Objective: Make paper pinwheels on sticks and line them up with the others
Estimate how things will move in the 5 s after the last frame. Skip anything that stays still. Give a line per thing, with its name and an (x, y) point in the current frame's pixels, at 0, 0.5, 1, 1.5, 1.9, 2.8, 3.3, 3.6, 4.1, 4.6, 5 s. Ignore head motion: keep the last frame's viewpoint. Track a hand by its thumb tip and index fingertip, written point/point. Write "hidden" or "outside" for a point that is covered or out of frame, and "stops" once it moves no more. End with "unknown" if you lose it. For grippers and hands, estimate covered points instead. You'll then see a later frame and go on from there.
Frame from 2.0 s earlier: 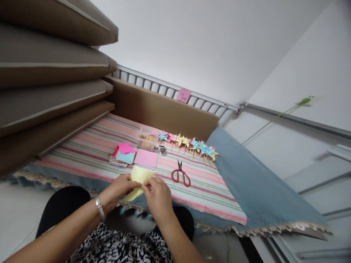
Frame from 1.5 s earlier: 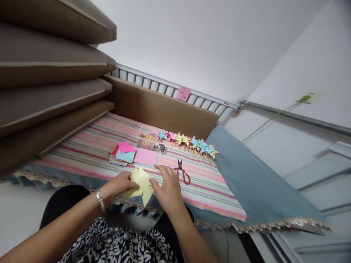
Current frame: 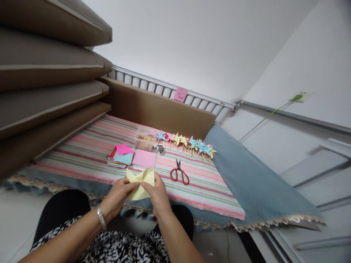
yellow paper pinwheel: (140, 183) (134, 181) (135, 182) (140, 186) (140, 186) (140, 194) (143, 197) (145, 190) (141, 187) (133, 180) (137, 179)
left hand: (142, 182)/(143, 181) (136, 180)/(136, 181) (136, 181)/(137, 182) (142, 186)/(144, 186) (143, 187)/(144, 188) (139, 194)/(143, 194) (141, 196)/(144, 196) (142, 186)/(144, 176) (144, 185)/(145, 183) (136, 179)/(136, 178) (139, 178)/(140, 177)
right hand: (142, 182)/(145, 172) (150, 192)/(148, 179) (147, 195)/(139, 193) (146, 190)/(143, 192) (146, 190)/(143, 191) (147, 191)/(146, 172) (146, 197)/(144, 175) (149, 187)/(153, 171) (143, 185)/(149, 169) (147, 190)/(147, 176) (149, 191)/(143, 182)

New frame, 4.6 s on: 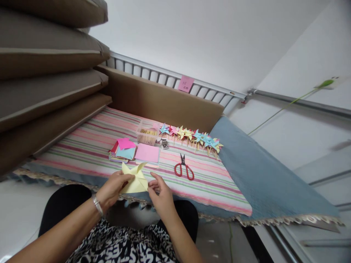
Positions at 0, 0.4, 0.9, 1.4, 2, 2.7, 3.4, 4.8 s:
yellow paper pinwheel: (135, 178) (139, 176) (136, 178) (135, 178) (138, 179) (141, 183) (140, 183) (130, 158)
left hand: (138, 177)/(138, 175) (141, 176)/(142, 174) (139, 177)/(139, 175) (138, 178)/(139, 176) (140, 181)/(141, 178) (145, 184)/(147, 181) (147, 185)/(149, 179) (135, 163)/(135, 165)
right hand: (150, 188)/(150, 173) (152, 189)/(146, 180) (152, 191)/(144, 187) (149, 193)/(144, 190) (146, 188)/(143, 188) (148, 184)/(146, 187) (149, 184)/(146, 185) (142, 179)/(141, 171)

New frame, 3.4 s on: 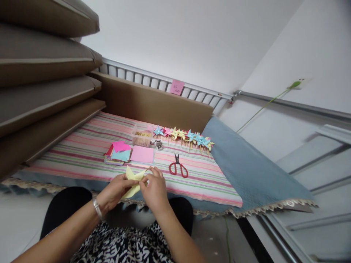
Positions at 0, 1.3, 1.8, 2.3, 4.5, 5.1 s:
yellow paper pinwheel: (135, 181) (125, 159) (129, 143) (132, 131) hidden (132, 134)
left hand: (142, 182)/(144, 177) (130, 163)/(130, 165) unknown
right hand: (143, 182)/(141, 183) (137, 177)/(135, 170) unknown

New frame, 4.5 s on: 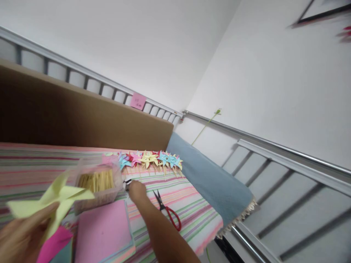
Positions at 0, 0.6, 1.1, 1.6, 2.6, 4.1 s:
yellow paper pinwheel: hidden (77, 209) (66, 218) (61, 215) (73, 210) (85, 212)
small metal thumbtack: hidden (108, 240) (112, 227) stops
right hand: (129, 188)/(132, 186) (112, 234)/(107, 241) (116, 222)/(109, 227) (106, 235)/(99, 238) (120, 216)/(113, 218) (119, 221)/(116, 228)

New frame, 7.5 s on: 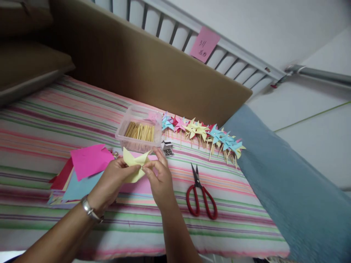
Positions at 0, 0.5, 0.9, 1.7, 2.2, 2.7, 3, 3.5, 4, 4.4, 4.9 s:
yellow paper pinwheel: (137, 165) (137, 165) (137, 164) (139, 169) (142, 170) (143, 170) (143, 170) (142, 169) (141, 169) (129, 163) (97, 161)
left hand: (144, 164)/(145, 156) (143, 165)/(145, 159) (143, 165)/(145, 159) (146, 167)/(147, 162) (148, 169)/(151, 160) (148, 170)/(151, 159) (149, 169)/(151, 161) (148, 170)/(150, 162) (147, 168)/(147, 164) (134, 161)/(134, 161) (103, 159)/(103, 161)
right hand: (145, 168)/(143, 170) (145, 168)/(143, 170) (146, 168)/(143, 170) (147, 169)/(147, 171) (148, 169)/(150, 171) (149, 169)/(151, 171) (148, 169)/(151, 171) (147, 169)/(150, 172) (149, 170)/(150, 167) (156, 163)/(155, 157) (131, 128)/(132, 127)

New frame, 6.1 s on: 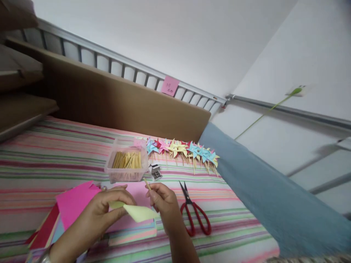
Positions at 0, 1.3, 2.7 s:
yellow paper pinwheel: (133, 212) (142, 203) (143, 201)
left hand: (132, 204)/(135, 211) (139, 197)/(142, 197) (141, 196)/(141, 197)

